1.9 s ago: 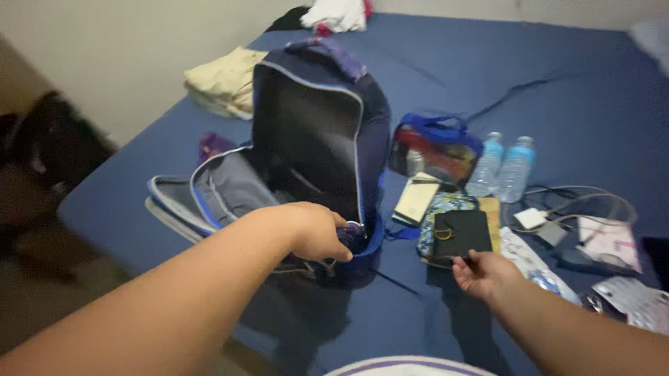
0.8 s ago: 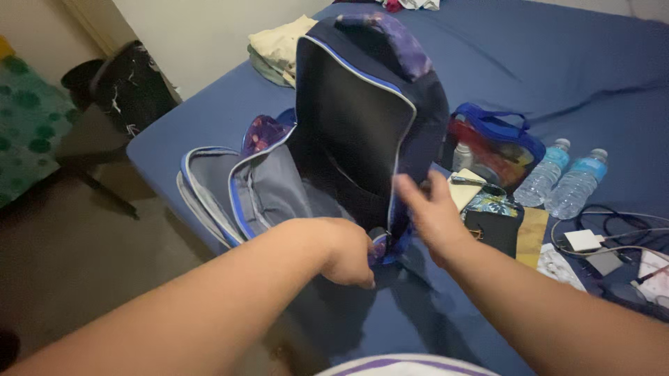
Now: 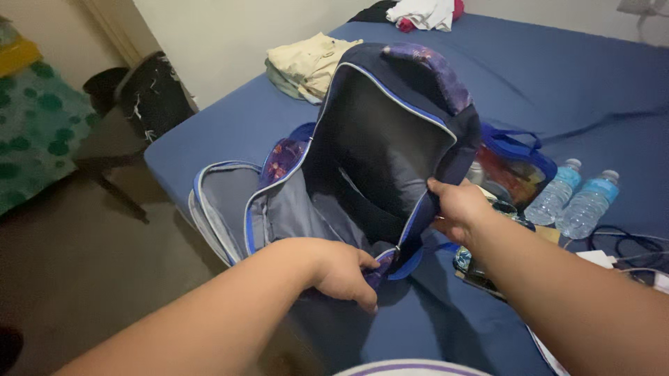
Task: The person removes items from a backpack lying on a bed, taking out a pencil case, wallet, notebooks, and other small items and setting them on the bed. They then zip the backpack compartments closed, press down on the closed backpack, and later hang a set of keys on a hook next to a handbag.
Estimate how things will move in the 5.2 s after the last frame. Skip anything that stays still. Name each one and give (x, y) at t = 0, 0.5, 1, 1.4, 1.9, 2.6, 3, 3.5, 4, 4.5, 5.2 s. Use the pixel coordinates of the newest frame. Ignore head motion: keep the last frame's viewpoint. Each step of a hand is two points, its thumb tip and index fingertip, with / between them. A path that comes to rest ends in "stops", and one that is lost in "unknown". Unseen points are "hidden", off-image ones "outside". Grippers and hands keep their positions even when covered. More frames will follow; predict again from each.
blue Cars backpack: (350, 178) (346, 168) (352, 154) (357, 149) (363, 137) (369, 129) (374, 139) (364, 164) stops
bunch of pens: hidden hidden hidden hidden hidden hidden hidden (381, 89) (357, 121) (346, 147) (354, 136)
left hand: (371, 316)/(375, 265) (369, 289)/(375, 256) (309, 255)/(344, 210) (306, 207)/(328, 176) (323, 189)/(344, 168) (341, 183)/(354, 162) (341, 193)/(358, 160) (351, 84)/(363, 105) (347, 107)/(356, 123) (339, 120)/(351, 136) (352, 120)/(346, 133)
right hand: (430, 181)/(429, 177) (441, 155)/(474, 155) (370, 205)/(393, 167) (379, 230)/(381, 217) (375, 214)/(383, 216) (372, 216)/(381, 214) (366, 198)/(374, 193) (387, 91)/(373, 91) (366, 133)/(354, 138) (387, 148)/(377, 143) (363, 143)/(351, 147)

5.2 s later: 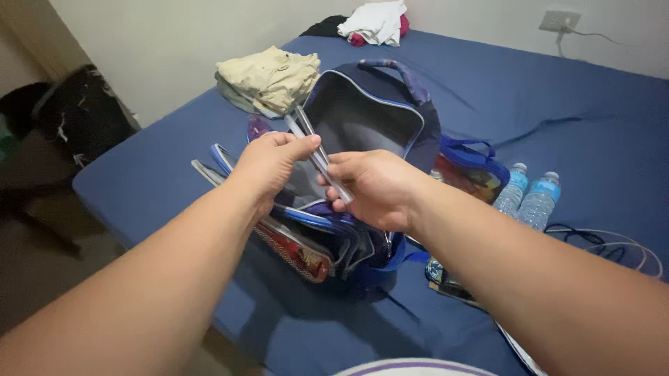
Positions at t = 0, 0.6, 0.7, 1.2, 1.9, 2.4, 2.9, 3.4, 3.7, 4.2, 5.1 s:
blue Cars backpack: (329, 198) (351, 171) (357, 173) (364, 173) (376, 172) (379, 169) (374, 166) (370, 172) (355, 177) (324, 177) (275, 142)
bunch of pens: (319, 157) (503, 78) (574, 102) (552, 213) (510, 253) (489, 268) (493, 269) hidden hidden hidden hidden
left hand: (316, 140)/(310, 153) (395, 215)/(374, 201) (407, 224)/(382, 207) (409, 193)/(380, 197) (428, 184)/(398, 186) (430, 179)/(398, 184) (427, 182)/(399, 186) (418, 195)/(384, 195) (373, 225)/(360, 202) (335, 223)/(348, 212) (302, 165)/(291, 162)
right hand: (330, 164)/(317, 169) (515, 137)/(509, 136) (573, 149)/(563, 146) (557, 238)/(546, 234) (522, 277)/(511, 275) (500, 294)/(494, 291) (496, 286)/(492, 286) (490, 203)/(510, 201) (417, 201)/(411, 199) (376, 239)/(371, 241) (401, 211)/(383, 218)

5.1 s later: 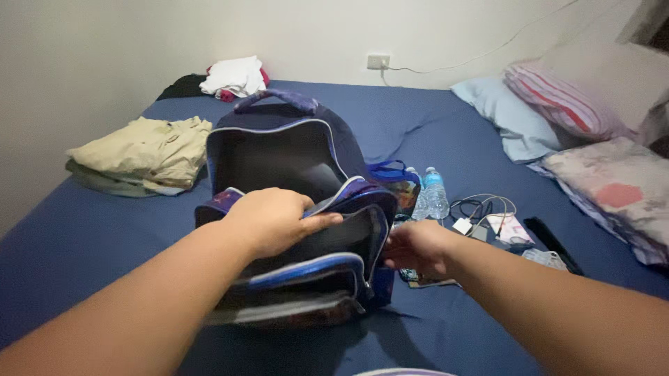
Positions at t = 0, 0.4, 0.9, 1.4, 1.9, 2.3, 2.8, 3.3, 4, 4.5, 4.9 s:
blue Cars backpack: (298, 214) (287, 214) (314, 222) (311, 220) (316, 234) (317, 251) (315, 252) (315, 252) (355, 233) (364, 227) (370, 221)
left hand: (342, 225)/(305, 228) (334, 204)/(309, 209) (344, 207)/(337, 210) (315, 171)/(313, 182) (240, 231)/(248, 223) (246, 265)/(224, 248) (245, 254)/(248, 257) (227, 229)/(225, 242) (306, 181)/(306, 189) (324, 214)/(320, 193) (320, 195)/(314, 187)
right hand: (392, 234)/(380, 245) (379, 222)/(362, 234) (400, 235)/(405, 248) (329, 223)/(344, 223) (381, 249)/(377, 255) (400, 282)/(397, 282) (388, 273)/(393, 275) (381, 256)/(381, 254) (299, 204)/(306, 189) (320, 193)/(326, 188) (321, 174)/(331, 168)

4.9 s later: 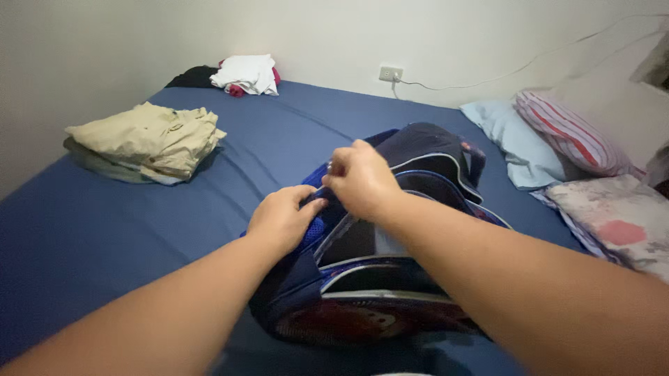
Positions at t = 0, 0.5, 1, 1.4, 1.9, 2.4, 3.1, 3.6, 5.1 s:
blue Cars backpack: (371, 235) (360, 238) (346, 237) (344, 243) (323, 240) (305, 245) (304, 242) (308, 237) (310, 234)
left hand: (322, 202)/(316, 193) (308, 200)/(303, 197) (324, 184)/(322, 166) (315, 180)/(308, 178) (272, 184)/(265, 183) (326, 179)/(326, 156) (310, 170)/(303, 161) (365, 181)/(366, 165) (348, 178)/(339, 176)
right hand: (326, 180)/(336, 175) (376, 150)/(389, 153) (357, 150)/(369, 151) (334, 158)/(349, 162) (373, 146)/(380, 148) (335, 154)/(344, 161) (369, 154)/(374, 159) (379, 158)/(382, 165) (394, 240)/(393, 246)

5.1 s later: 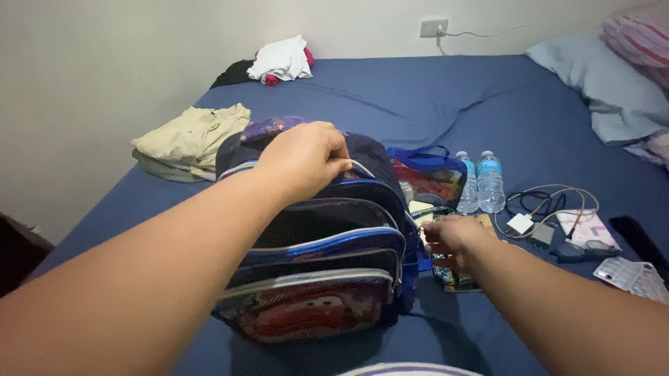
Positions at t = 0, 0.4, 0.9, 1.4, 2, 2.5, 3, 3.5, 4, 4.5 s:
blue Cars backpack: (314, 230) (314, 229) (304, 232) (303, 232) (301, 233) (305, 236) (302, 235) (305, 235) (300, 235) (296, 237)
left hand: (350, 167)/(341, 165) (353, 166)/(346, 161) (359, 229)/(358, 167) (350, 222)/(359, 180) (349, 224)/(367, 194) (348, 213)/(343, 195) (350, 210)/(346, 191) (328, 216)/(329, 198) (300, 207)/(288, 187) (300, 204)/(293, 187)
right hand: (425, 224)/(425, 230) (417, 269)/(414, 277) (400, 292)/(407, 290) (404, 278)/(409, 283) (409, 253)/(413, 258) (422, 208)/(417, 216) (416, 183)/(411, 201) (418, 183)/(406, 203) (408, 176)/(402, 194) (363, 167)/(369, 182)

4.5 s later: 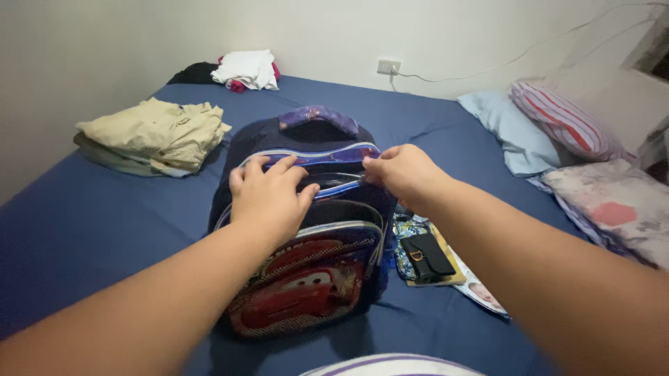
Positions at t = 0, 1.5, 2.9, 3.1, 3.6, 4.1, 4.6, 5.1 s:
blue Cars backpack: (303, 221) (298, 223) (296, 226) (295, 226) (298, 225) (306, 221) (323, 215) (331, 215)
left hand: (315, 190)/(305, 175) (341, 182)/(333, 182) (274, 177)/(269, 185) (269, 178)/(267, 184) (239, 200)/(242, 206) (240, 210)/(243, 217) (242, 225)/(247, 229) (240, 237)/(238, 245)
right hand: (368, 162)/(369, 177) (353, 201)/(352, 184) (298, 199)/(301, 192) (301, 196)/(306, 191) (311, 191)/(317, 187) (333, 180)/(338, 174) (370, 170)/(379, 164) (383, 172)/(389, 168)

